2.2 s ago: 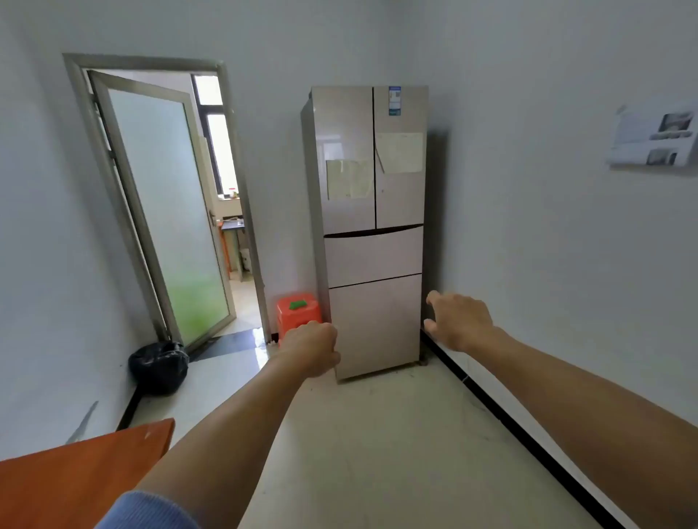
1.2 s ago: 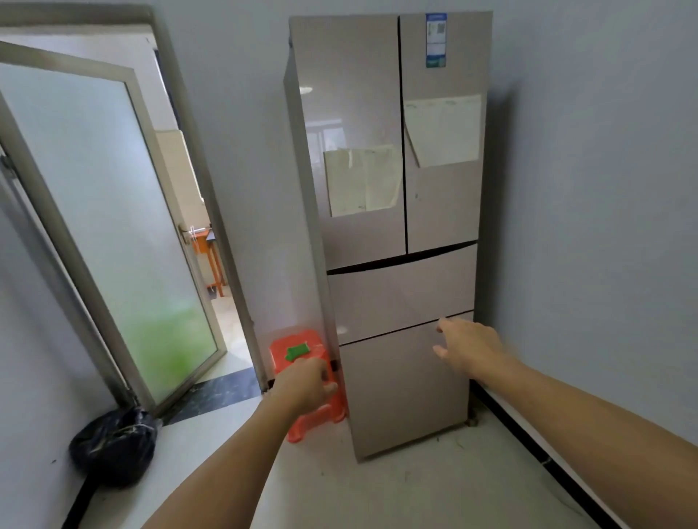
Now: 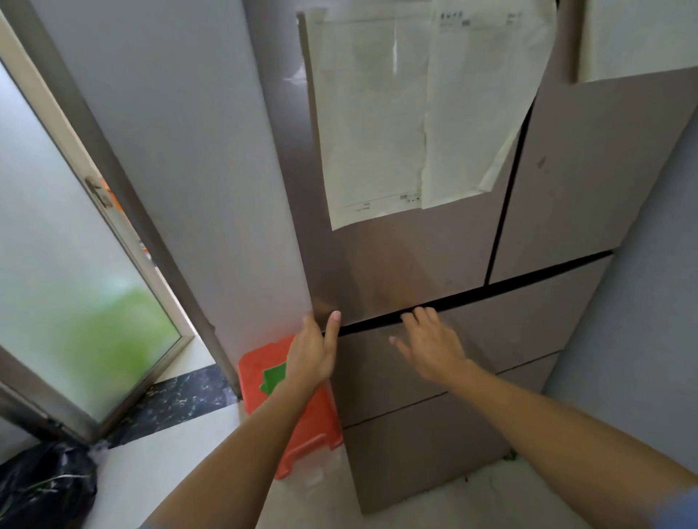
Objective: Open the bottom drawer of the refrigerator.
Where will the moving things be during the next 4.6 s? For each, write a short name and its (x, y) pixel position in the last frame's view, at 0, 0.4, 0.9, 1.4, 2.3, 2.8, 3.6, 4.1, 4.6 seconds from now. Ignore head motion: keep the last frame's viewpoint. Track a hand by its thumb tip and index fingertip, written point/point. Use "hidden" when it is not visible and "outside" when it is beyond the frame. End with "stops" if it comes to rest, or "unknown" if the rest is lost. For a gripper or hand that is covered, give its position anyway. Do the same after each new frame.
beige refrigerator compartment door with white lining: (469, 344) (468, 357) (502, 389) (637, 463) (681, 399) (671, 386) (613, 336) stops
clear plastic refrigerator drawer: hidden hidden (429, 321) (429, 321) (429, 321) (429, 321) (429, 321) (429, 321) (443, 328)
left hand: (336, 314)/(326, 319) (335, 314)/(326, 333) (415, 408)/(406, 443) (632, 420)/(612, 434) outside outside (415, 374)/(403, 374) (335, 304)/(328, 327) (357, 345)/(366, 361)
right hand: (391, 334)/(404, 317) (391, 344)/(412, 334) (514, 399)/(513, 415) outside outside outside (532, 350)/(524, 339) (438, 316)/(441, 325) (456, 285)/(457, 301)

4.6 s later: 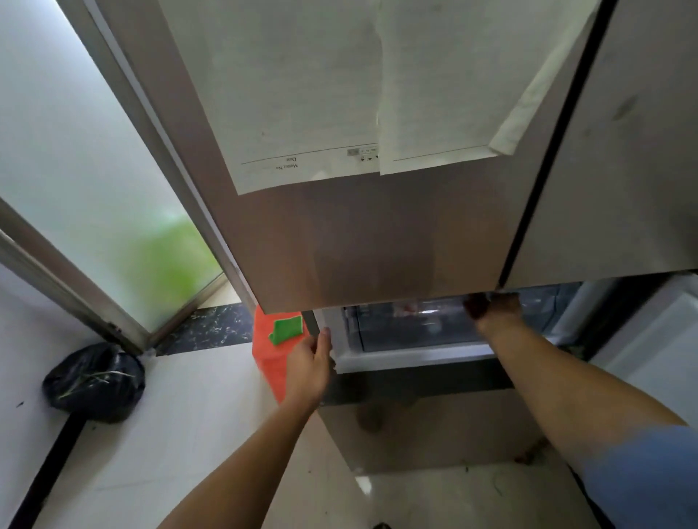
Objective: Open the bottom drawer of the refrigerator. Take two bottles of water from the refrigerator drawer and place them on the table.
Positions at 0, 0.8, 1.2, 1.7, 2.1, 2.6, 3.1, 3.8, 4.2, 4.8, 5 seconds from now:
clear plastic refrigerator drawer: (458, 320) (458, 331) (471, 359) (483, 383) (488, 390) (491, 373) stops
water bottle with red and white label: hidden hidden (448, 418) (448, 418) (448, 418) (433, 394) (458, 380) (459, 401) (451, 481) (437, 519) outside
water bottle with red and white label: hidden hidden (440, 320) (440, 320) (440, 320) (440, 320) (440, 320) (440, 320) (436, 315) (478, 331) (491, 351)
left hand: (325, 330)/(334, 349) (356, 324)/(371, 324) (355, 377)/(379, 379) (358, 420)/(394, 435) (379, 426)/(387, 450) (376, 418)/(378, 452) (360, 362)/(355, 380) (401, 322)/(383, 338) (404, 395)/(384, 409) (409, 406)/(389, 408) (409, 418)/(385, 419)
right hand: (480, 273)/(482, 292) (530, 309)/(507, 301) (564, 368)/(547, 367) (568, 412)/(550, 405) (505, 382)/(517, 400) (427, 407)/(425, 382) (452, 402)/(440, 364) (475, 345)/(485, 351) (426, 344)/(438, 356) (505, 331)/(519, 320) (524, 327)/(535, 310)

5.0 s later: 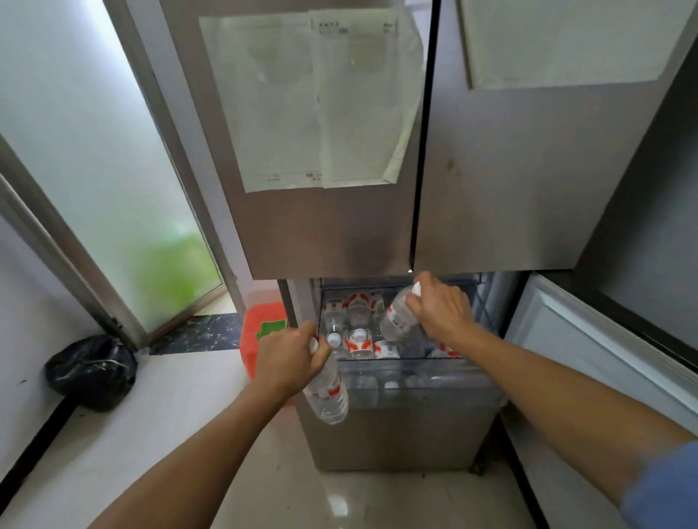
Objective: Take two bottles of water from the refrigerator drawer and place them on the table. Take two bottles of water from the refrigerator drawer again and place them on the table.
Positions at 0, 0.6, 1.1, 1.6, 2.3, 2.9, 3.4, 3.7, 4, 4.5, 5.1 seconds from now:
water bottle with red and white label: (325, 387) outside hidden hidden hidden hidden hidden hidden hidden hidden hidden
water bottle with red and white label: (400, 314) (241, 511) hidden hidden hidden hidden hidden hidden hidden hidden hidden
left hand: (331, 333)/(318, 337) outside unknown
right hand: (412, 290)/(424, 283) (195, 471)/(222, 436) unknown

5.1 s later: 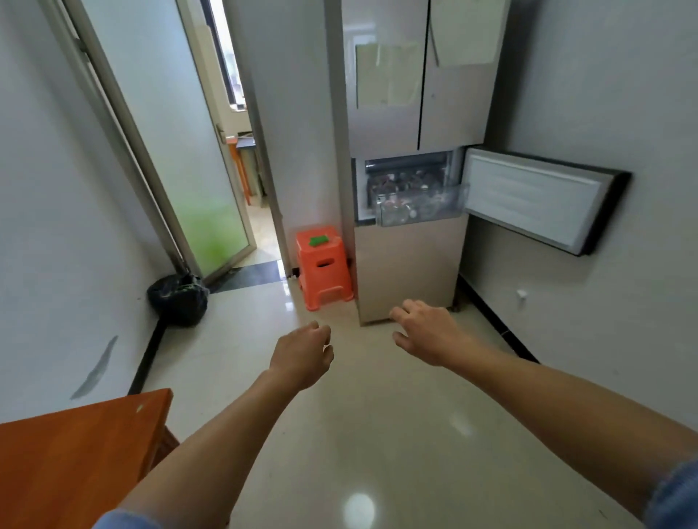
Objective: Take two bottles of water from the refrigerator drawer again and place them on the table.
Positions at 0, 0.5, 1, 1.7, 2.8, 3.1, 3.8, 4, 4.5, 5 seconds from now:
water bottle with red and white label: hidden hidden hidden (392, 176) (396, 182) (395, 176) (396, 167) (394, 170) (390, 169) (394, 160)
water bottle with red and white label: hidden hidden hidden (379, 190) (379, 190) (379, 190) (386, 181) (404, 182) (405, 169) (415, 148)
left hand: (332, 342)/(327, 340) (389, 229)/(386, 231) (404, 197)/(401, 199) (384, 187)/(382, 189) (400, 184)/(393, 184) (390, 167)/(385, 168) (385, 166)/(382, 169) (384, 167)/(382, 172) (388, 157)/(381, 163) (380, 145)/(372, 151)
right hand: (392, 331)/(393, 315) (437, 222)/(441, 217) (439, 187)/(441, 184) (400, 179)/(403, 183) (392, 184)/(395, 196) (397, 178)/(400, 187) (384, 179)/(387, 185) (401, 181)/(404, 186) (414, 157)/(418, 160) (415, 128)/(417, 132)

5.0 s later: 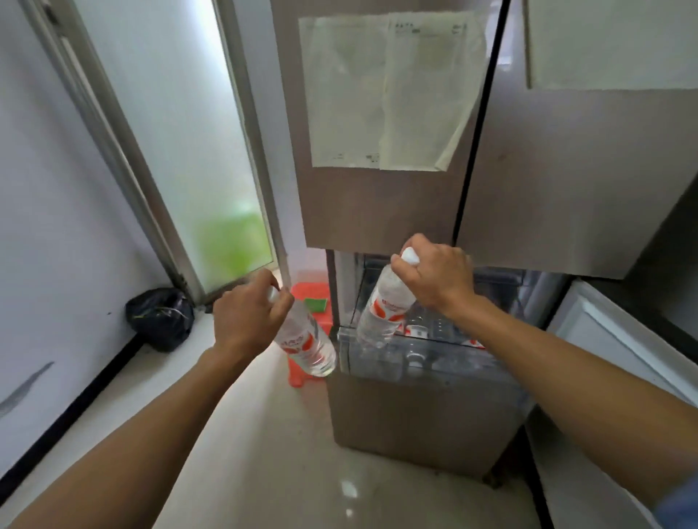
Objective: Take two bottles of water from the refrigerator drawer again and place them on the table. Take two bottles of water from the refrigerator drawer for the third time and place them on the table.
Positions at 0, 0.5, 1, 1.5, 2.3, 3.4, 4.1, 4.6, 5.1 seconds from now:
water bottle with red and white label: (302, 337) outside hidden hidden hidden hidden hidden hidden hidden
water bottle with red and white label: (387, 302) outside hidden hidden hidden hidden hidden hidden hidden
left hand: (287, 285)/(272, 291) outside unknown
right hand: (396, 253)/(411, 255) (21, 488)/(63, 451) unknown

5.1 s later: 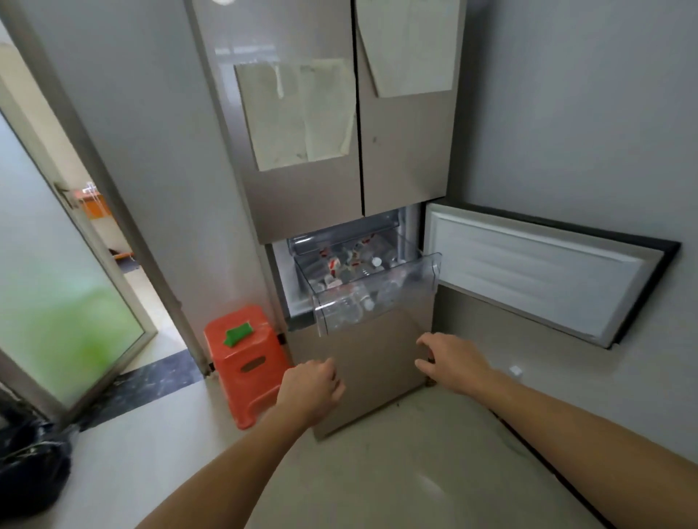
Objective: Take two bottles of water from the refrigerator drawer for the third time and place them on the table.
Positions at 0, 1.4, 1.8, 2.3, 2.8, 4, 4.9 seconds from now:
water bottle with red and white label: hidden (369, 247) (376, 252) (374, 251) (348, 248) (346, 254) (333, 241)
water bottle with red and white label: hidden (393, 269) (397, 263) (400, 261) (396, 269) (394, 274) (378, 231)
left hand: (342, 376)/(329, 378) (336, 276)/(331, 286) (358, 269)/(352, 274) (390, 261)/(384, 268) (331, 245)/(326, 250) (340, 235)/(329, 241) (329, 213)/(317, 219)
right hand: (414, 357)/(417, 338) (366, 256)/(377, 264) (392, 251)/(400, 256) (406, 243)/(407, 244) (386, 259)/(390, 263) (383, 256)/(395, 263) (370, 213)/(376, 213)

